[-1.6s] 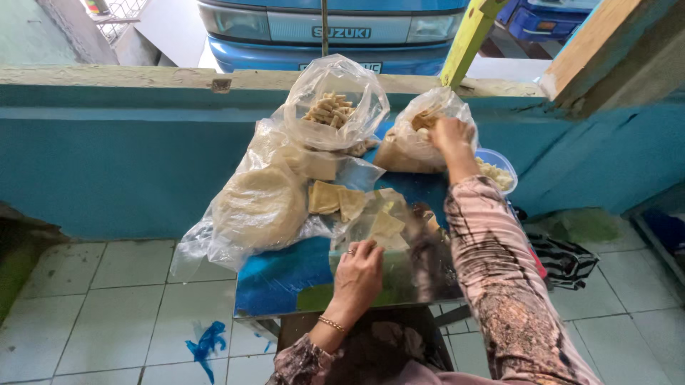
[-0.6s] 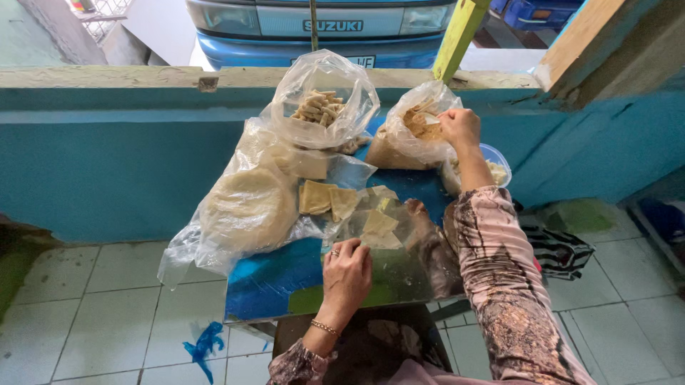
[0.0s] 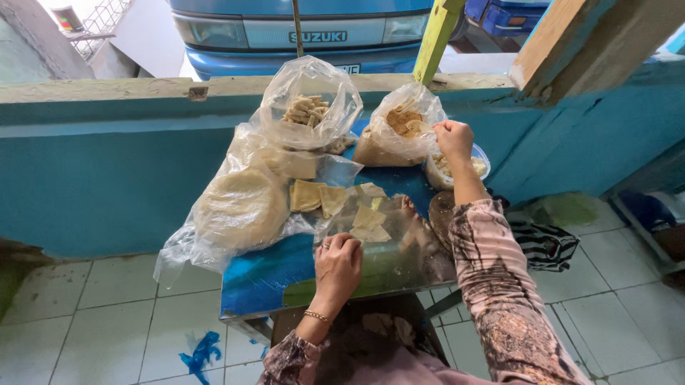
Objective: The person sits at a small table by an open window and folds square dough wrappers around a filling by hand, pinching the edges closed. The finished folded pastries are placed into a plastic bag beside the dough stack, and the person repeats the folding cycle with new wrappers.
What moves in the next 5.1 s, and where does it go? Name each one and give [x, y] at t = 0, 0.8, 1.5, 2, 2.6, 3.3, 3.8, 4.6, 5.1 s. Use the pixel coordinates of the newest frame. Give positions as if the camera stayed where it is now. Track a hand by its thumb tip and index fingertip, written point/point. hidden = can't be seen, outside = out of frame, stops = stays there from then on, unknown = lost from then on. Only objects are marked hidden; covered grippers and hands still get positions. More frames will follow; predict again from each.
small white plastic spoon: [421, 130] [377, 228] [372, 224] [398, 177] hidden hidden hidden hidden hidden
square dough wrapper: [371, 233] [371, 233] [371, 233] [371, 233] [371, 233] [373, 235] [368, 233] [375, 257] [375, 265]
left hand: [360, 249]/[358, 246] [360, 244]/[373, 229] [358, 242]/[367, 230] [351, 230]/[347, 230] [359, 228]/[351, 225] [361, 233]/[360, 231] [359, 232]/[360, 227] [369, 258]/[367, 256] [370, 270]/[366, 269]
right hand: [435, 123]/[433, 125] [392, 223]/[389, 218] [391, 222]/[386, 217] [417, 181]/[413, 180] [395, 224]/[399, 222] [377, 239]/[378, 227] [368, 238]/[368, 231] [377, 261]/[378, 254] [377, 264]/[377, 262]

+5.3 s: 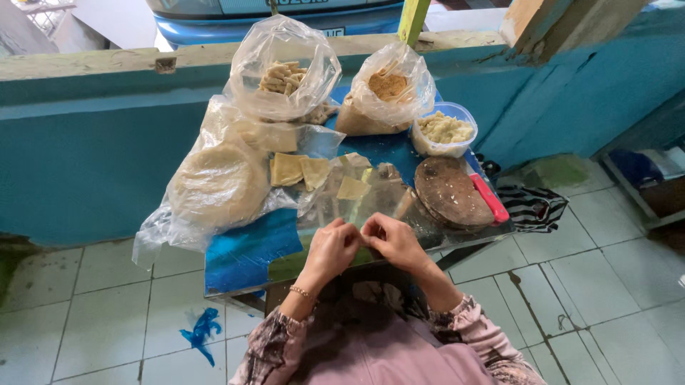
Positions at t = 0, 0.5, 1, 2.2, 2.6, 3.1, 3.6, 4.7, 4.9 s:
square dough wrapper: [360, 234] [364, 233] [367, 230] [358, 225] [316, 59] hidden hidden hidden hidden
square dough wrapper: [352, 189] [352, 189] [352, 189] [352, 189] [352, 189] [355, 186] [358, 223] stops
left hand: [357, 239]/[356, 239] [360, 239]/[358, 239] [363, 235]/[361, 234] [351, 217]/[352, 210] [349, 219]/[349, 213] [346, 189]/[339, 184] [346, 225]/[343, 220] [344, 238]/[345, 235] [345, 238]/[344, 236]
right hand: [367, 240]/[367, 234] [366, 235]/[369, 231] [369, 234]/[370, 227] [367, 244]/[368, 225] [327, 80]/[320, 67] [363, 187]/[367, 182] [402, 187]/[402, 180] [367, 232]/[348, 216] [377, 211]/[356, 198]

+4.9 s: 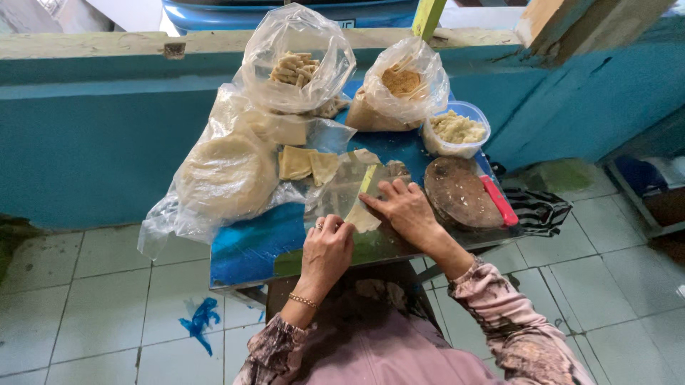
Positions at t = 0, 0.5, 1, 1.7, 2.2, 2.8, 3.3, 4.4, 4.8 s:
small white plastic spoon: hidden hidden hidden [409, 98] [394, 129] [407, 87] [386, 181] [406, 92] hidden
left hand: [350, 235]/[349, 232] [351, 234]/[350, 233] [353, 242]/[352, 241] [350, 234]/[350, 229] [342, 227]/[344, 223] [348, 237]/[349, 231] [341, 226]/[345, 218] [346, 232]/[357, 222] [349, 228]/[340, 225]
right hand: [383, 208]/[363, 195] [425, 166]/[412, 160] [414, 87]/[414, 85] [432, 97]/[426, 97] [418, 125]/[412, 125] [422, 83]/[425, 84] [404, 174]/[402, 172] [427, 109]/[420, 92] [388, 176]/[388, 176]

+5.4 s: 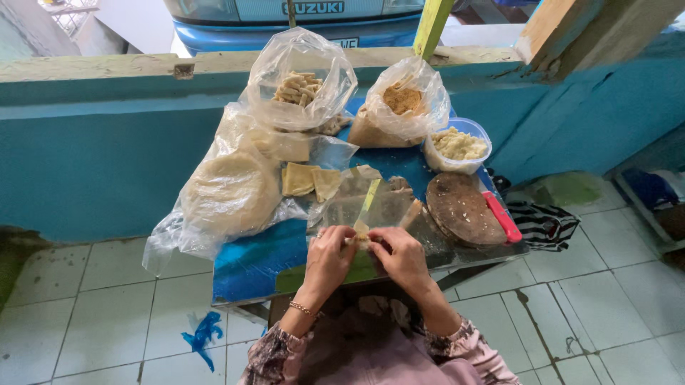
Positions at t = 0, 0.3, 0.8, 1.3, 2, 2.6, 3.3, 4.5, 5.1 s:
small stack of square dough wrappers: [326, 183] [326, 183] [326, 183] [326, 183] [326, 183] [326, 183] [326, 183] [325, 172] [325, 167]
left hand: [356, 244]/[352, 235] [348, 246]/[342, 227] [355, 237]/[350, 237] [359, 245]/[356, 244] [352, 225]/[349, 220] [352, 222]/[349, 222] [320, 206]/[321, 198] [337, 181]/[321, 170] [304, 177]/[303, 176]
right hand: [371, 245]/[372, 232] [369, 253]/[367, 234] [365, 248]/[364, 235] [365, 251]/[362, 236] [362, 241]/[361, 230] [362, 231]/[364, 226] [355, 191]/[353, 184] [333, 166]/[332, 165] [359, 149]/[353, 151]

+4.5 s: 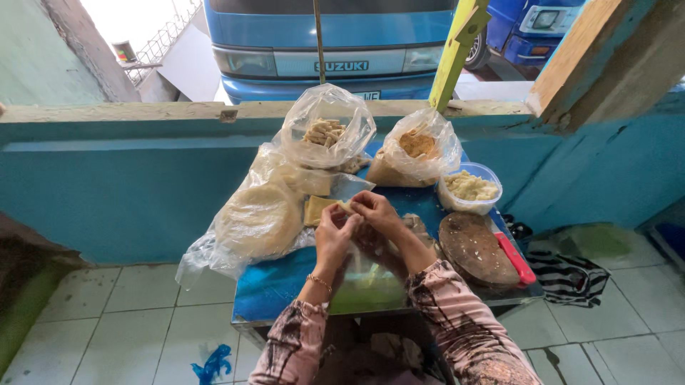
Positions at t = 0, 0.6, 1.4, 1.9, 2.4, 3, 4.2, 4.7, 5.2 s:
small stack of square dough wrappers: [344, 207] [344, 203] [315, 205] stops
square dough wrapper: hidden hidden hidden hidden hidden hidden [373, 232] [392, 222] [369, 238]
square dough wrapper: hidden hidden [381, 226] [374, 232] [375, 232] [361, 226] [366, 235] [339, 216] [347, 221]
left hand: [355, 216]/[340, 206] [324, 212]/[323, 211] [341, 219]/[337, 209] [372, 231]/[369, 229] [364, 230]/[360, 228] [358, 231]/[358, 225] [362, 244]/[364, 238] [334, 221]/[335, 218] [342, 223]/[344, 220]
right hand: [352, 203]/[351, 202] [376, 189]/[371, 190] [390, 216]/[388, 213] [381, 228]/[375, 224] [388, 221]/[383, 217] [383, 226]/[382, 219] [378, 229]/[378, 226] [393, 220]/[394, 217] [378, 248]/[374, 239]

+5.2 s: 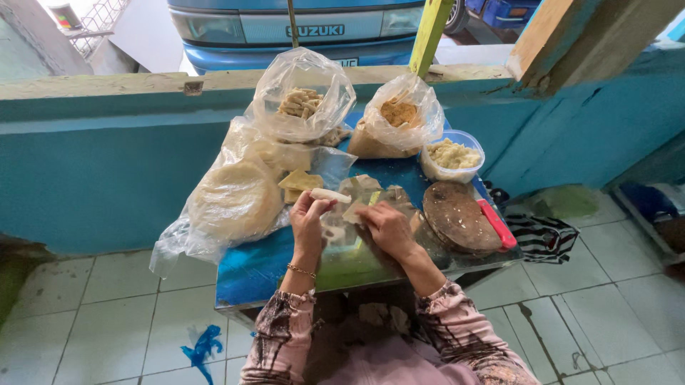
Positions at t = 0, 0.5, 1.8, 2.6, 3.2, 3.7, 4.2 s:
square dough wrapper: [330, 196] [346, 201] [369, 243] [369, 240] [379, 278] [368, 229] [369, 226]
left hand: [325, 199]/[327, 195] [337, 207]/[340, 204] [354, 248]/[357, 248] [355, 243]/[350, 242] [357, 274]/[369, 267] [357, 236]/[354, 223] [352, 236]/[355, 230]
right hand: [363, 222]/[358, 213] [369, 218]/[362, 217] [390, 244]/[388, 231] [388, 238]/[387, 223] [414, 255]/[406, 243] [373, 227]/[374, 209] [378, 212]/[375, 201]

